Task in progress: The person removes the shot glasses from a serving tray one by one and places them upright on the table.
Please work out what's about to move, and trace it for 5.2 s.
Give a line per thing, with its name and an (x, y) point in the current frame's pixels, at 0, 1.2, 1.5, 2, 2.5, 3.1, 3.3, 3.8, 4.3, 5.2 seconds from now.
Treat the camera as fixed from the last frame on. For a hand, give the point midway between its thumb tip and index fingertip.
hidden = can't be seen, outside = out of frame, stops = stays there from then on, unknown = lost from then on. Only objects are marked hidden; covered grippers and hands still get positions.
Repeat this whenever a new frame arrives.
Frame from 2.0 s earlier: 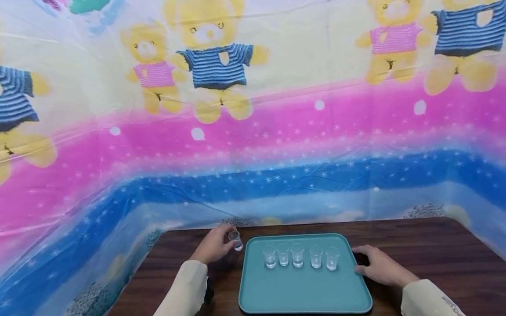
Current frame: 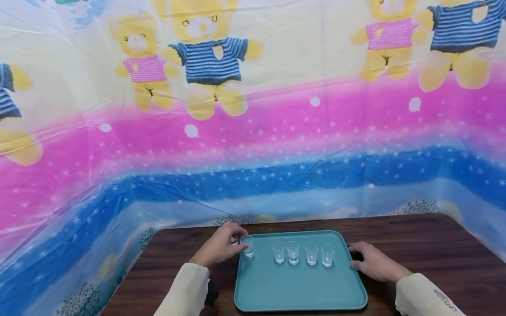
clear shot glass: (247, 247) (229, 249) stops
clear shot glass: (278, 254) (278, 254) (278, 254) (278, 254) (279, 254) (276, 252) (272, 251) (249, 252) (223, 258) (225, 260)
left hand: (244, 236) (226, 238) (228, 234) (258, 238) (273, 242) (272, 241) (268, 240) (246, 242) (221, 248) (223, 249)

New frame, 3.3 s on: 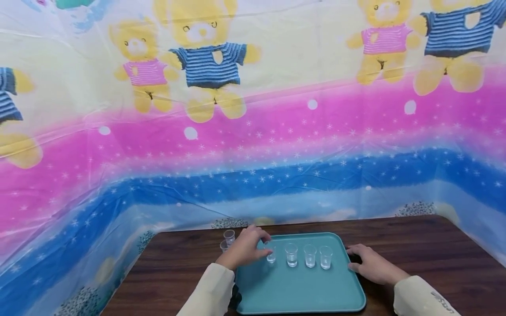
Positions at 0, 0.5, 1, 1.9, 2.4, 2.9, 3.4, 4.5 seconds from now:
clear shot glass: (270, 253) (247, 253) (222, 260) stops
left hand: (266, 242) (245, 243) (220, 249) (222, 251) (244, 249) (271, 250) (284, 244) (279, 246)

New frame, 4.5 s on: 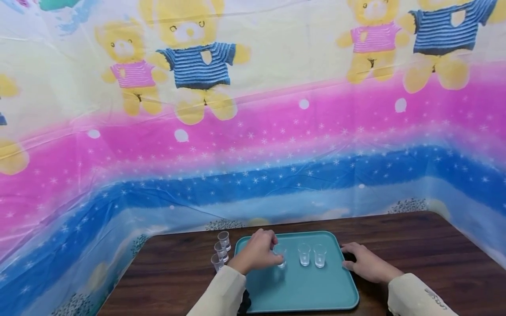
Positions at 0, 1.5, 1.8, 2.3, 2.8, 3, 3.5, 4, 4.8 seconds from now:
clear shot glass: (281, 257) (215, 275) stops
clear shot glass: (304, 255) (304, 255) (304, 255) (304, 255) (304, 255) (304, 255) (304, 255) (305, 255) (292, 253)
left hand: (273, 247) (212, 265) (212, 265) (218, 258) (247, 251) (257, 250) (282, 243) (299, 244) (290, 243)

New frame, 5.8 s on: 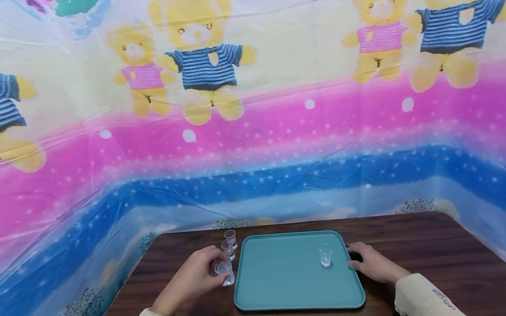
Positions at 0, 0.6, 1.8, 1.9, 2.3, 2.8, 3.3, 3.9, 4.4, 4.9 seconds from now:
clear shot glass: (225, 273) (217, 288) stops
clear shot glass: (326, 255) (326, 255) (326, 255) (326, 255) (326, 255) (326, 255) (326, 255) (326, 255) (315, 255) (294, 260)
left hand: (226, 263) (218, 278) (231, 264) (238, 262) (267, 253) (297, 252) (317, 246) (322, 246) (312, 245) (293, 251)

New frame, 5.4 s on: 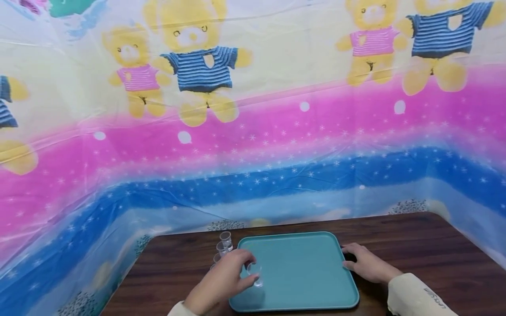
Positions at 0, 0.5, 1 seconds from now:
clear shot glass: (255, 275) (213, 299) (208, 310)
left hand: (254, 266) (214, 291) (208, 300)

